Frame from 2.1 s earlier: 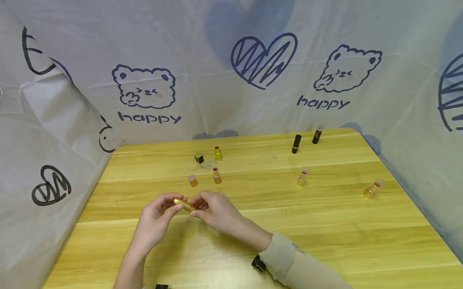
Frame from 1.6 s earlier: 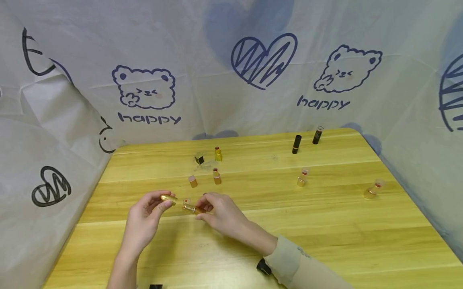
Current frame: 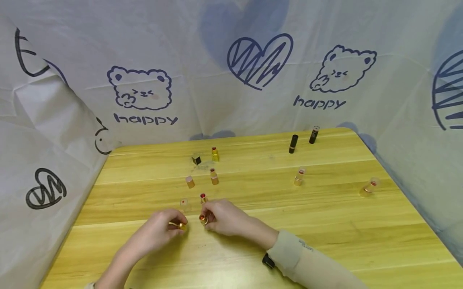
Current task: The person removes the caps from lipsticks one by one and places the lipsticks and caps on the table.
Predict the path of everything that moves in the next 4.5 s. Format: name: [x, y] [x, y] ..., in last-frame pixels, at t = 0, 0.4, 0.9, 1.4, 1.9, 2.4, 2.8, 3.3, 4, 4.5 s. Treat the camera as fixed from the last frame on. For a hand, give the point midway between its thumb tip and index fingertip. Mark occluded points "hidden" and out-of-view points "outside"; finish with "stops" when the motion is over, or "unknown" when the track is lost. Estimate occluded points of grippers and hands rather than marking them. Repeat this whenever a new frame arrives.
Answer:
left hand: [186, 224] [187, 228] [187, 231] [187, 231] [189, 224] [195, 190] [217, 165] [248, 151] [265, 141] [271, 138]
right hand: [204, 220] [205, 223] [207, 224] [207, 224] [207, 216] [227, 190] [256, 166] [287, 146] [295, 132] [291, 133]

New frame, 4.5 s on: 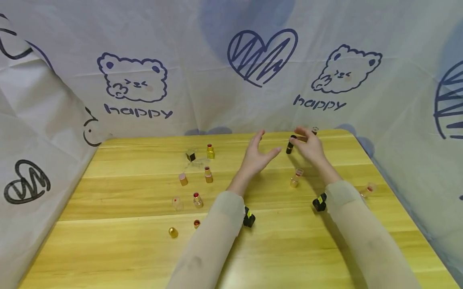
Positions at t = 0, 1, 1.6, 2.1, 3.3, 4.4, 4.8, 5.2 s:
black lipstick cap: [292, 141] [292, 138] [292, 141] [290, 142] [298, 136] [303, 151] stops
left hand: [268, 138] [276, 140] [278, 142] [280, 150] stops
right hand: [289, 133] [288, 137] [288, 139] [287, 140] [295, 135] [299, 149] [298, 150] [299, 145]

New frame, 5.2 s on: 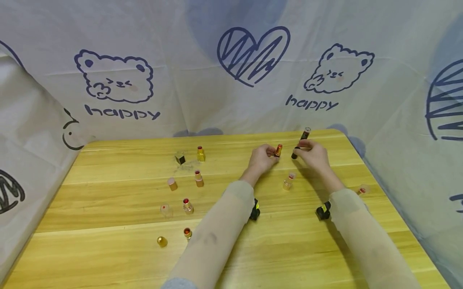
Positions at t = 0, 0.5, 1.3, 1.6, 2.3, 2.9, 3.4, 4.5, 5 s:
black lipstick with red tip: [304, 137] [304, 137] [302, 140] [300, 139] [283, 131] [264, 131] [257, 130] stops
clear cap with black band: [307, 131] [307, 131] [307, 132] [305, 131] [288, 123] [270, 122] [263, 121] stops
left hand: [273, 154] [270, 150] [270, 146] [272, 145] [269, 137] [262, 128] [256, 128] stops
right hand: [292, 145] [304, 129] [301, 131] [299, 130] [283, 121] [266, 120] [259, 121] stops

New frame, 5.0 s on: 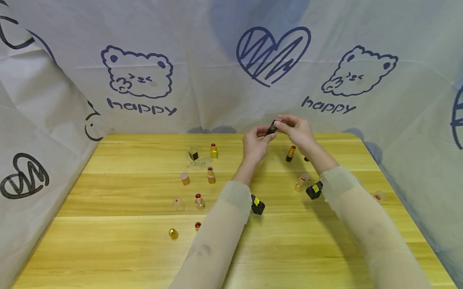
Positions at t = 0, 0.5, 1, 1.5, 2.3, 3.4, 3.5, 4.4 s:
black lipstick with red tip: [271, 131] [270, 132] [258, 135] [248, 143] [245, 149] stops
clear cap with black band: [277, 121] [286, 113] [279, 124] [265, 142] [261, 151] stops
left hand: [270, 131] [266, 135] [256, 136] [247, 143] [244, 150] [241, 151] [241, 151] [249, 146]
right hand: [272, 121] [282, 111] [274, 123] [262, 139] [256, 149] [257, 148] [258, 147] [280, 139]

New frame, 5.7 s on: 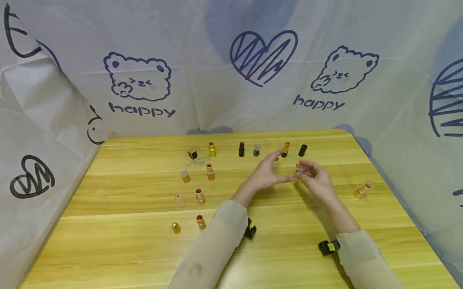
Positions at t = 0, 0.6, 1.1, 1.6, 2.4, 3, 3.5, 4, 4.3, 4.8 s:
rose-gold lipstick: [294, 177] [293, 171] [288, 164] [286, 162] [285, 161] [287, 158] [284, 156] [270, 153] [262, 155] [254, 160]
transparent lipstick cap: [298, 169] [298, 165] [294, 160] [292, 157] [291, 156] [296, 152] [300, 146] [291, 146] [284, 149] [279, 157]
left hand: [284, 162] [288, 162] [287, 160] [285, 162] [283, 161] [283, 161] [279, 158] [267, 154] [261, 156] [253, 161]
right hand: [293, 166] [292, 160] [292, 152] [290, 151] [289, 150] [293, 146] [297, 140] [287, 143] [279, 147] [273, 155]

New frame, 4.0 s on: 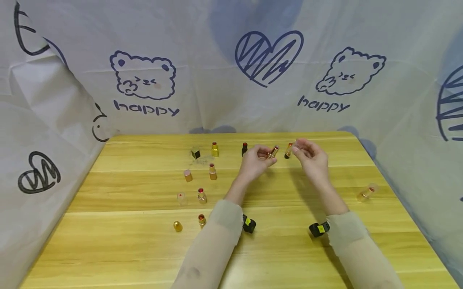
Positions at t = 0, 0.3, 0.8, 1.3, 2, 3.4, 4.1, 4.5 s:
rose-gold lipstick: [273, 153] [265, 155] [257, 160] [253, 163] stops
transparent lipstick cap: [294, 148] [288, 150] [282, 158] [280, 162] [280, 165] stops
left hand: [270, 155] [264, 157] [256, 162] [252, 164] [251, 166] [257, 152] [290, 157] [308, 165]
right hand: [290, 144] [282, 148] [277, 155] [275, 160] [274, 163] [294, 150] [349, 157] [367, 168]

